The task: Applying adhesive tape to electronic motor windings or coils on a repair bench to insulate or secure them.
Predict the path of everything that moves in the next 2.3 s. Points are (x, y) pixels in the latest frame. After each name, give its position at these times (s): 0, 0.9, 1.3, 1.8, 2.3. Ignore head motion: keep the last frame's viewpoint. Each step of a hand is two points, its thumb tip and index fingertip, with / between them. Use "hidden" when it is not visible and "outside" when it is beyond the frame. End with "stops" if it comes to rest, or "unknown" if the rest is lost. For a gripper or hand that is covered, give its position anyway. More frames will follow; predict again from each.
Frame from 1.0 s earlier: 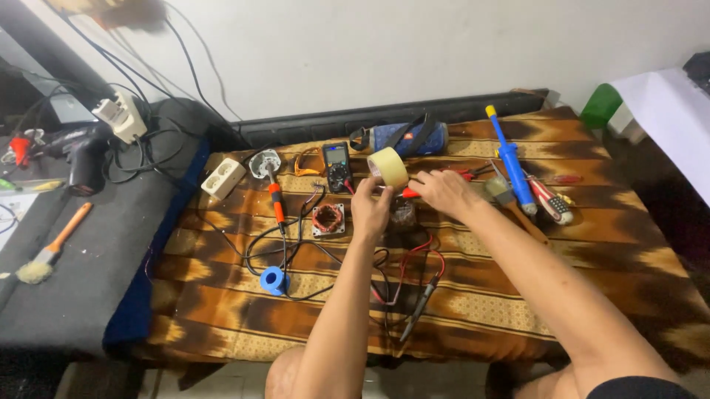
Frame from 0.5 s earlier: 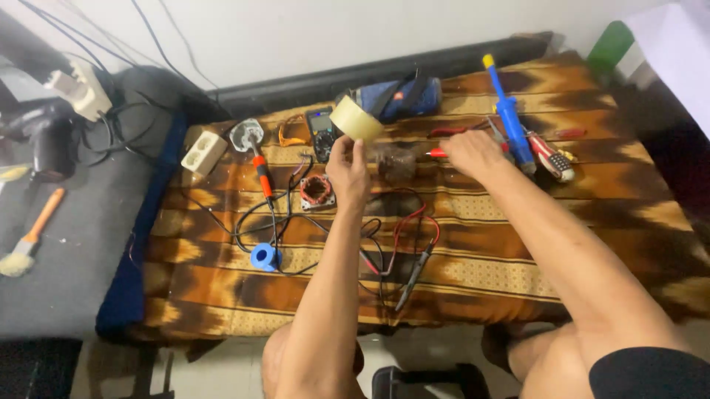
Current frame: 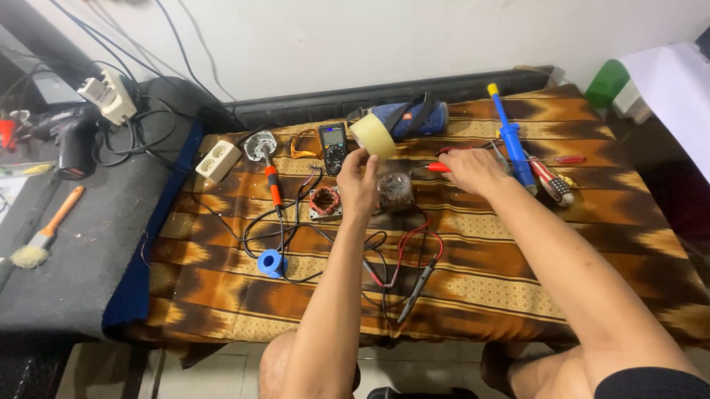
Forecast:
roll of yellowish clear tape: (374, 136) (338, 114) (295, 139) (211, 181) (188, 209)
red utility knife: (455, 168) (449, 176) (470, 184) (481, 176) (481, 176)
tape-wrapped motor coil: (394, 190) (394, 190) (394, 190) (392, 195) (218, 183)
left hand: (375, 155)/(371, 150) (334, 131)/(336, 127) (295, 150)/(293, 149) (216, 190)/(209, 189) (186, 218)/(182, 215)
right hand: (444, 175)/(445, 164) (447, 181)/(446, 177) (475, 188)/(459, 169) (401, 205)/(399, 165) (269, 209)/(269, 168)

